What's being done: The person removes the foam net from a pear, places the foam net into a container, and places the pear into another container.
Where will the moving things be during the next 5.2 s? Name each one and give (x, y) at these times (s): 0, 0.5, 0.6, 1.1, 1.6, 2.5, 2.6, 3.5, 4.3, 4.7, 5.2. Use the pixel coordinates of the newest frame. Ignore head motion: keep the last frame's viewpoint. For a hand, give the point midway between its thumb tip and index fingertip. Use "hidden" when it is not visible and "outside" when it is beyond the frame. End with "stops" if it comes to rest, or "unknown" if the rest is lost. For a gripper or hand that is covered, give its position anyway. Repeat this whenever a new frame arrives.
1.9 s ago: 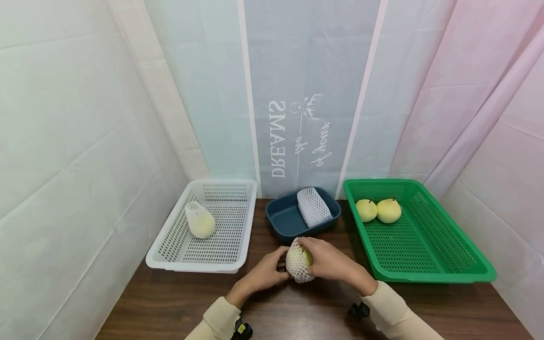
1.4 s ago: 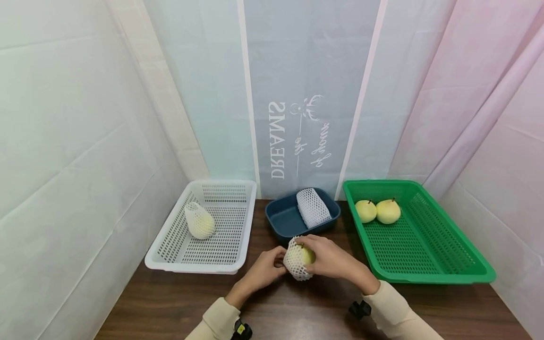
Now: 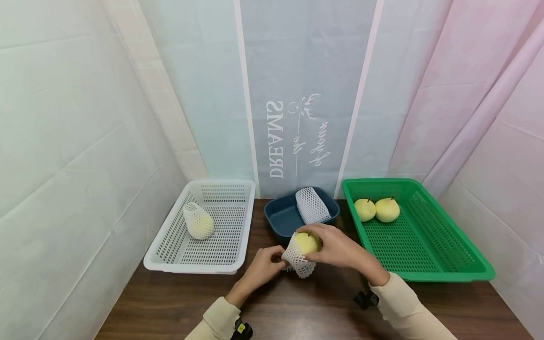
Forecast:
yellow pear: (305, 245) (309, 242) (309, 241) (312, 235) (316, 228) (326, 215) (327, 214) (341, 207) (350, 204) (355, 203) (362, 202)
white foam net: (298, 259) (299, 259) (299, 259) (299, 258) (299, 254) (298, 243) (298, 242) (298, 229) (296, 218) (295, 214) (296, 210)
left hand: (294, 264) (295, 264) (295, 264) (294, 264) (294, 262) (296, 255) (296, 254) (297, 243) (297, 231) (297, 226) (297, 221)
right hand: (305, 247) (307, 244) (307, 243) (310, 237) (314, 228) (324, 216) (325, 215) (340, 206) (349, 203) (354, 201) (362, 199)

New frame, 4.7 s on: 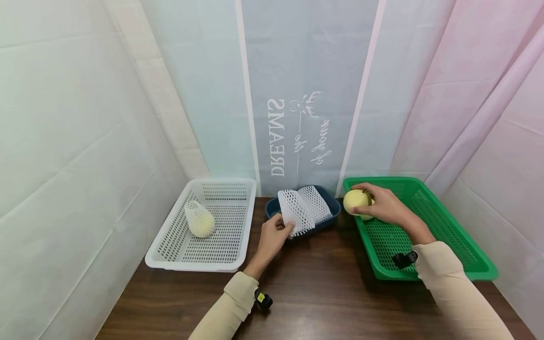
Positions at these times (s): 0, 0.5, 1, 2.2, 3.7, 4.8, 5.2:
yellow pear: (357, 202) (364, 200) (369, 202) (372, 216) (374, 228) stops
left hand: (298, 224) (299, 220) (297, 216) (296, 212) (309, 230) (307, 228) (308, 225)
right hand: (356, 200) (364, 198) (371, 200) (371, 215) (375, 229) (375, 220) (374, 211)

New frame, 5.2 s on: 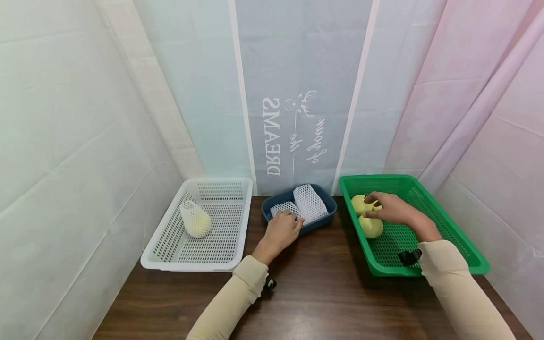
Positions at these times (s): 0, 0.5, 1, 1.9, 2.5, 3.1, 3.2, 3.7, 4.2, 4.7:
left hand: (304, 224) (305, 221) (307, 220) (297, 216) (286, 212) (270, 207) (267, 205) (255, 205) (243, 200) (232, 196)
right hand: (369, 209) (366, 206) (357, 208) (326, 214) (295, 222) (273, 226) (269, 227) (257, 229) (248, 227) (248, 224)

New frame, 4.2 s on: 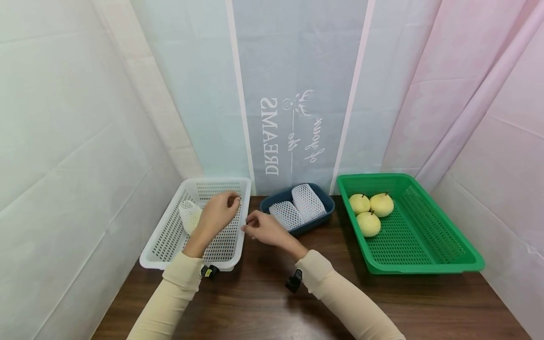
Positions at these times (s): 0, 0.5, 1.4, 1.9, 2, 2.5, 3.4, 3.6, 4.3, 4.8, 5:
pear wrapped in white foam net: (190, 217) (190, 217) (190, 217) (190, 217) (190, 217) (196, 223) (199, 220) (199, 220) (201, 220) (207, 219) (208, 217)
left hand: (242, 199) (230, 195) (208, 199) (205, 208) (204, 210) (206, 217) (208, 220) (209, 221) (210, 220) (214, 217) (215, 216)

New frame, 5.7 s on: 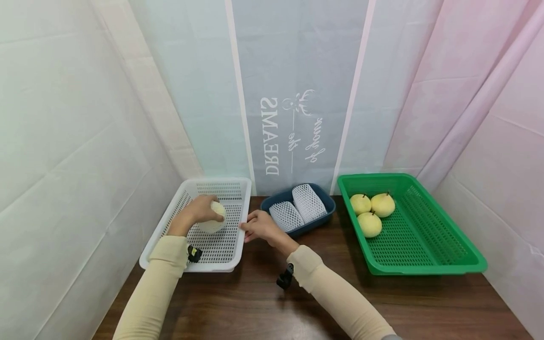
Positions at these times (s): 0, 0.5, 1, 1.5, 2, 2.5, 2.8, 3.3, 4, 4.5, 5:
pear wrapped in white foam net: (212, 216) (217, 214) (222, 211) (227, 209) (231, 208) (236, 207) (239, 207) (245, 207) (255, 205) (263, 206) (271, 207)
left hand: (223, 212) (227, 211) (232, 209) (237, 209) (240, 210) (244, 210) (247, 209) (251, 204) (257, 201) (267, 207) (274, 210)
right hand: (244, 226) (246, 222) (244, 218) (242, 215) (239, 214) (238, 212) (241, 211) (250, 209) (264, 208) (274, 207) (282, 210)

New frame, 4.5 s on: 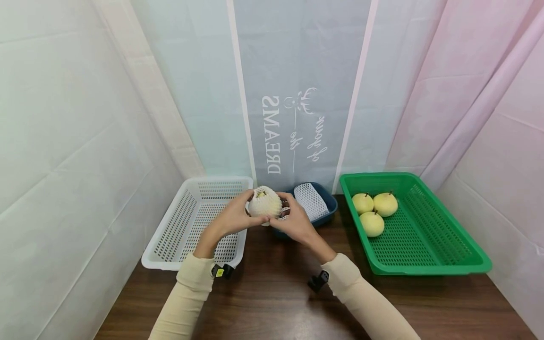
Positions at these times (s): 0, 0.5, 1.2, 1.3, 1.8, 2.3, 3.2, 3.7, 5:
pear wrapped in white foam net: (264, 205) (272, 206) (281, 212) (283, 213) (289, 221) (296, 231) (300, 249) (299, 253) (299, 257)
left hand: (268, 207) (276, 209) (285, 214) (287, 215) (294, 223) (300, 233) (304, 251) (305, 254) (304, 257)
right hand: (275, 206) (284, 209) (294, 214) (296, 215) (302, 223) (308, 233) (312, 251) (312, 256) (306, 241)

